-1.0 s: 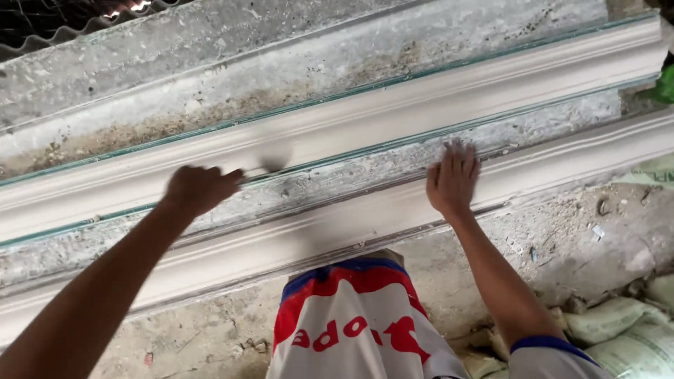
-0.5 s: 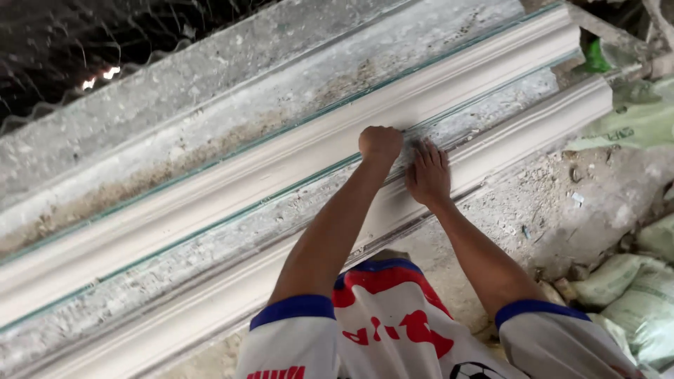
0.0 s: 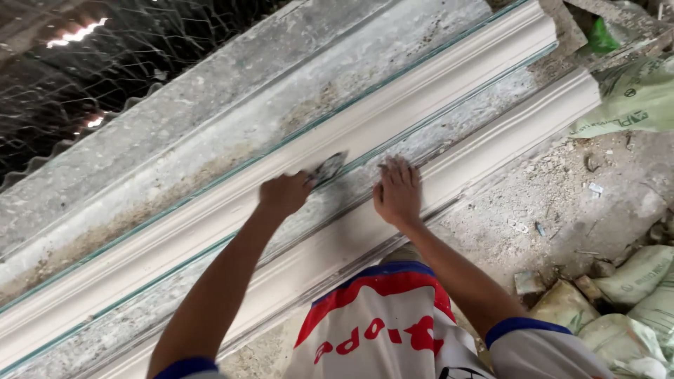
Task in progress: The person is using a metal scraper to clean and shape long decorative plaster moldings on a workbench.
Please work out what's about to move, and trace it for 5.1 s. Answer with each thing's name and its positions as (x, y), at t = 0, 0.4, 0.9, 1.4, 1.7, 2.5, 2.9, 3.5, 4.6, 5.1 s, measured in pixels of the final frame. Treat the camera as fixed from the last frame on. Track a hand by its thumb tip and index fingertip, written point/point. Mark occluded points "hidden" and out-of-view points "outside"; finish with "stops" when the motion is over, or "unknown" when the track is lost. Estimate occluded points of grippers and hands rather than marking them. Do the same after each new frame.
metal scraper: (325, 171) (388, 138) (409, 130) (368, 162) (480, 95) (486, 89) (434, 135) (433, 133) (370, 170) (368, 190)
left hand: (314, 183)/(306, 180) (374, 152)/(367, 155) (402, 143)/(385, 150) (361, 176)/(350, 173) (471, 110)/(453, 116) (473, 106)/(468, 101) (424, 155)/(428, 139) (429, 148)/(423, 137) (337, 186)/(351, 169) (371, 206)/(361, 203)
right hand: (378, 184)/(383, 165) (403, 176)/(399, 159) (478, 120)/(489, 99) (482, 121)/(492, 99) (482, 123)/(492, 99) (490, 119)/(498, 95) (494, 117)/(505, 93) (500, 119)/(511, 98) (485, 122)/(491, 102) (481, 125)/(484, 107)

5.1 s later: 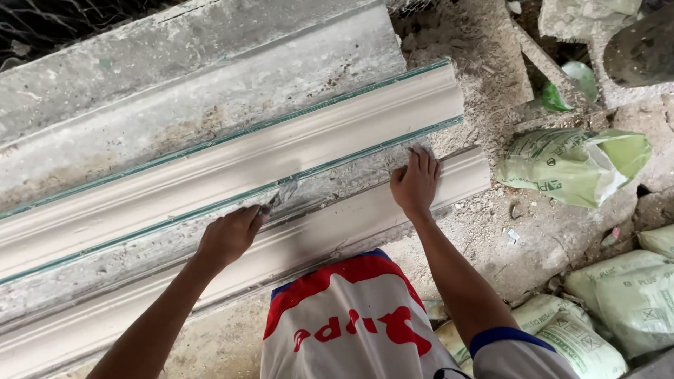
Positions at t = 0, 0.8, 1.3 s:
metal scraper: (269, 205) (232, 259) outside
left hand: (264, 223)/(258, 216) (235, 283)/(224, 269) outside
right hand: (404, 169)/(411, 152) (345, 190)/(346, 176) (208, 290)/(208, 282)

